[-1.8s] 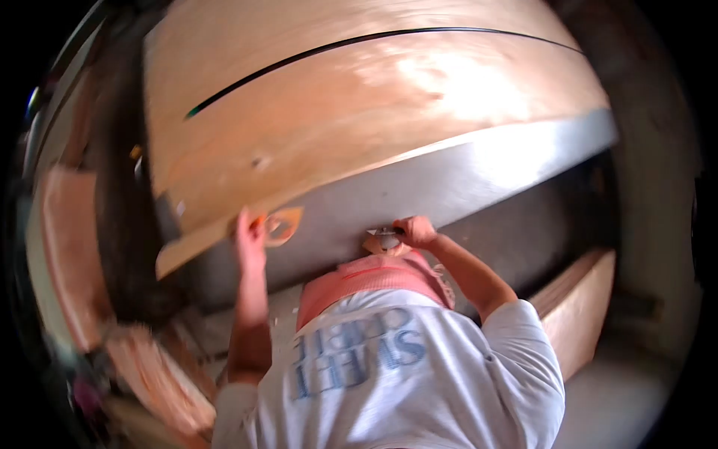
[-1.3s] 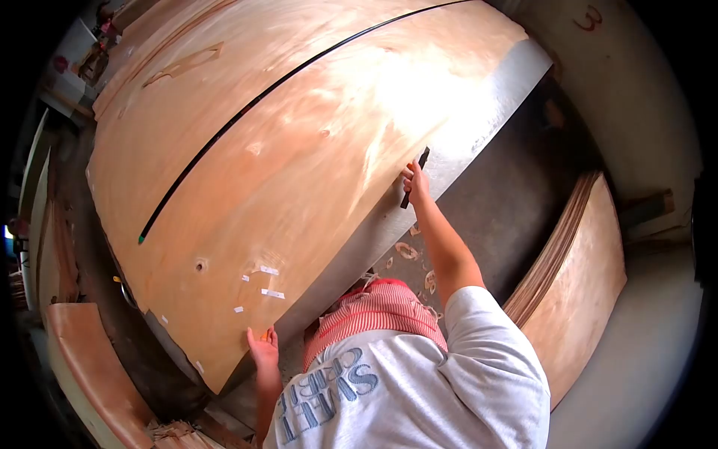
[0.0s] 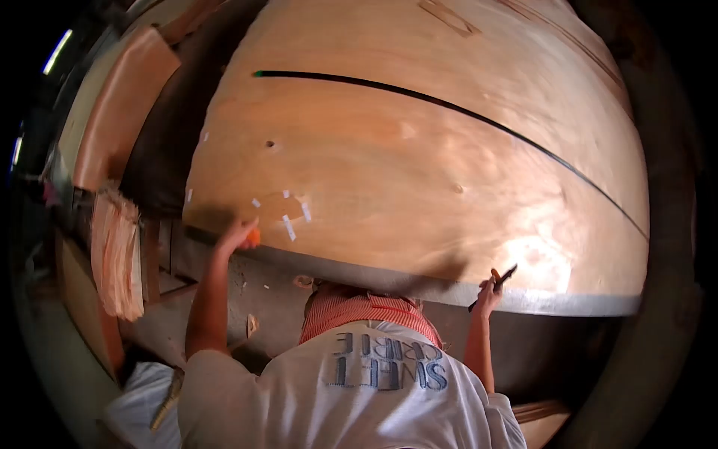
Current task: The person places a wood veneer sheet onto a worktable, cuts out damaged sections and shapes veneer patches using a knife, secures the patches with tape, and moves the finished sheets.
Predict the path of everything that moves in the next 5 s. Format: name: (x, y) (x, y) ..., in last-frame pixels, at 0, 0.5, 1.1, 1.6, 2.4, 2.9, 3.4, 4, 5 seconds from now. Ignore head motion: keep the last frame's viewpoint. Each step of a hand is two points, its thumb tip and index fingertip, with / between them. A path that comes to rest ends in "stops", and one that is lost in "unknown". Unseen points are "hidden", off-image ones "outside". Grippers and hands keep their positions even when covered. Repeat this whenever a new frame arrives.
large wood veneer sheet: (415, 118) (401, 117) stops
black utility knife: (494, 287) (429, 216) (436, 194) (454, 54) (438, 38) (364, 122) (267, 212) (321, 210) (290, 185)
veneer scrap strip with holes: (442, 11) (442, 11) (442, 11) (442, 11) (423, 5) (344, 49) (245, 135) (241, 205) (256, 197)
left hand: (257, 219)/(255, 234) (277, 225)/(258, 199) (261, 133)/(251, 118) (277, 125)/(267, 112) (279, 119)/(268, 108) (270, 128)/(260, 112) (249, 152)/(255, 145) (248, 195)/(244, 197) (264, 182)/(261, 164)
right hand: (490, 277)/(491, 271) (426, 219)/(434, 207) (430, 194)/(434, 187) (453, 57)/(460, 47) (435, 38)/(438, 34) (363, 119)/(365, 112) (268, 211)/(265, 200) (311, 203)/(313, 213) (286, 189)/(289, 189)

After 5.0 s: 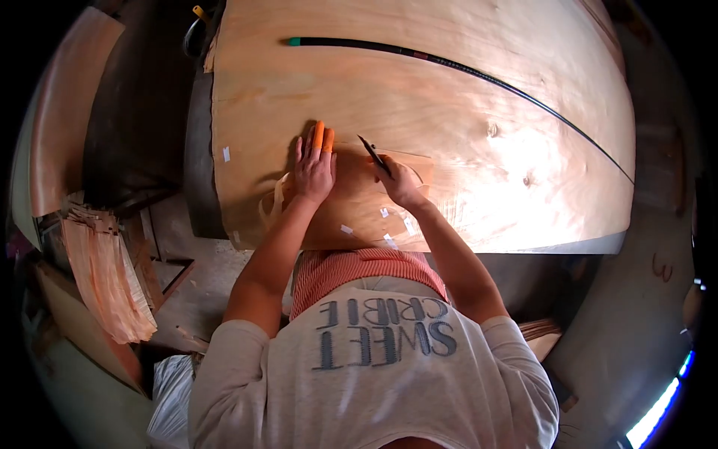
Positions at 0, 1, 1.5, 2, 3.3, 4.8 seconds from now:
black utility knife: (378, 159) (347, 166) (390, 150) (366, 134) (390, 146) (368, 158)
veneer scrap strip with holes: (346, 183) (317, 190) (323, 173) (308, 176) (332, 181) (246, 277)
left hand: (335, 155)/(331, 131) (323, 160)/(328, 139) (335, 156)/(328, 140) (334, 156)/(326, 141) (335, 156)/(322, 135) (242, 307)/(239, 298)
right hand: (376, 166)/(374, 163) (362, 185)/(351, 166) (410, 151)/(378, 148) (377, 136)/(345, 142) (396, 155)/(395, 144) (369, 170)/(370, 150)

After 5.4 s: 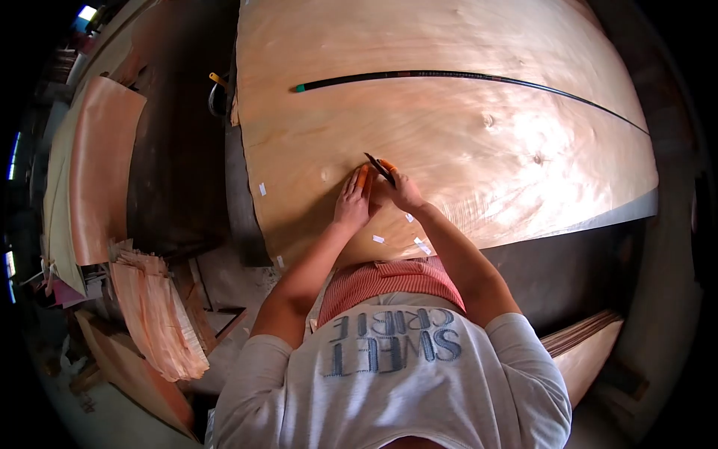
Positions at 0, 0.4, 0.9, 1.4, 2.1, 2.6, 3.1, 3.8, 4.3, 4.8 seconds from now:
black utility knife: (381, 171) (446, 190) (546, 223) hidden hidden hidden (694, 243) hidden hidden hidden
right hand: (386, 180)/(384, 162) (440, 183)/(436, 173) (544, 212)/(541, 204) unknown

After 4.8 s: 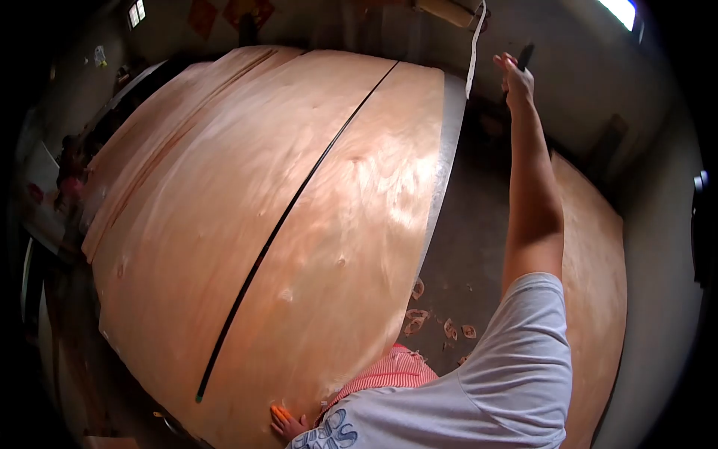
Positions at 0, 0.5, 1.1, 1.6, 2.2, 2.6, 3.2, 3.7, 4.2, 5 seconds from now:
black utility knife: (518, 71) (483, 49) (475, 99) (448, 130) (429, 186) (379, 225) (341, 286) (426, 304) (441, 287) (437, 298)
leaf-shaped veneer patch: hidden hidden hidden hidden hidden (420, 259) (420, 259) (420, 259) (420, 259) (418, 302)
long white tape strip: (475, 51) (458, 80) (478, 49) (464, 64) (462, 110) (409, 110) (370, 152) hidden hidden (426, 128)
right hand: (505, 58)/(502, 55) (465, 43)/(460, 43) (476, 83)/(471, 81) (436, 122)/(432, 122) (424, 164)/(421, 167) (368, 212)/(362, 217) (328, 249)/(328, 256) (416, 296)/(415, 299) (433, 276)/(432, 283) (425, 301)/(424, 301)

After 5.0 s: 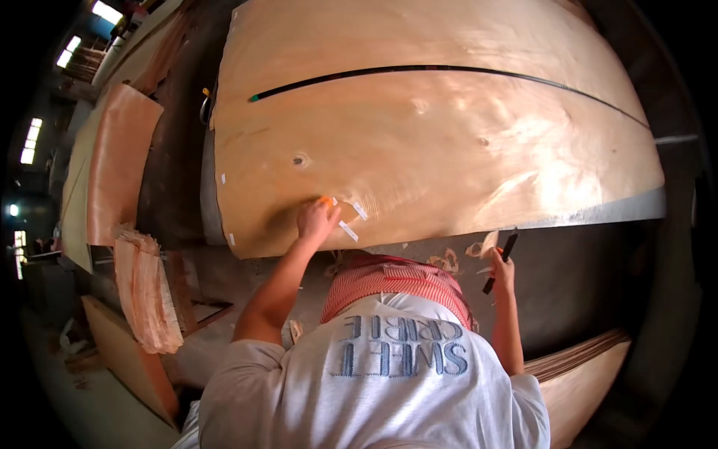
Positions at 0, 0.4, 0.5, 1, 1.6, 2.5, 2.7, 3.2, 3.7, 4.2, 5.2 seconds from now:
black utility knife: (501, 262) (424, 220) (397, 208) (348, 151) (332, 148) (315, 153) (315, 151) (316, 150) (313, 146) (327, 158) (300, 158)
leaf-shaped veneer patch: (489, 242) (407, 223) (383, 213) (338, 168) (327, 167) (302, 163) (305, 163) (297, 165) (303, 164) stops
leaf-shaped veneer piece with knot hole: (301, 161) (297, 159) (295, 159) (298, 159) (277, 137) (254, 112) stops
short white tape piece: (485, 271) hidden hidden hidden hidden (321, 179) (322, 179) (321, 175) (313, 171) (328, 172) (298, 168)
left hand: (338, 211)/(329, 199) (296, 164)/(291, 153) (294, 162)/(290, 154) (292, 161)/(290, 154) (214, 160)/(203, 156) (276, 159)/(278, 159) (271, 173)/(266, 162) (284, 178)/(279, 162) stops
right hand: (494, 250)/(492, 250) (410, 215)/(411, 218) (383, 204)/(385, 208) (337, 162)/(341, 166) (322, 159)/(327, 161) (303, 160)/(308, 164) (303, 158)/(310, 162) (311, 161)/(317, 162) (306, 155)/(312, 159) (316, 163)/(319, 161) (291, 163)/(295, 170)

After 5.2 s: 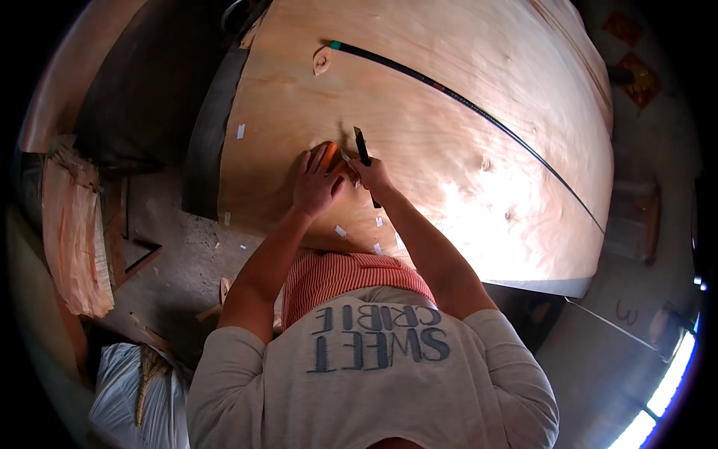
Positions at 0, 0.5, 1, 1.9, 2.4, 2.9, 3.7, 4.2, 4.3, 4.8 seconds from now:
large wood veneer sheet: (426, 88) (426, 88) (426, 88) (426, 88) (426, 88) (426, 88) (426, 88) (426, 88) (426, 88) (517, 126)
black utility knife: (366, 161) (363, 157) (403, 158) (410, 174) (387, 168) (416, 202) (431, 292) (446, 344) (450, 346) (504, 312)
short white tape piece: (349, 164) (349, 167) (389, 163) (395, 167) (370, 165) stops
left hand: (341, 179)/(343, 163) (344, 182)/(347, 160) (343, 178)/(347, 159) (367, 196)/(369, 170) (364, 180)/(367, 165) (372, 223)/(377, 210) (351, 275)/(346, 275) (430, 305)/(424, 305) (441, 299)/(432, 298) (444, 264)/(442, 269)
right hand: (352, 160)/(352, 170) (351, 160)/(352, 170) (396, 169)/(396, 173) (399, 169)/(393, 171) (376, 164)/(375, 174) (410, 207)/(404, 211) (425, 295)/(421, 293) (442, 346)/(439, 345) (446, 348)/(444, 345) (500, 314)/(500, 310)

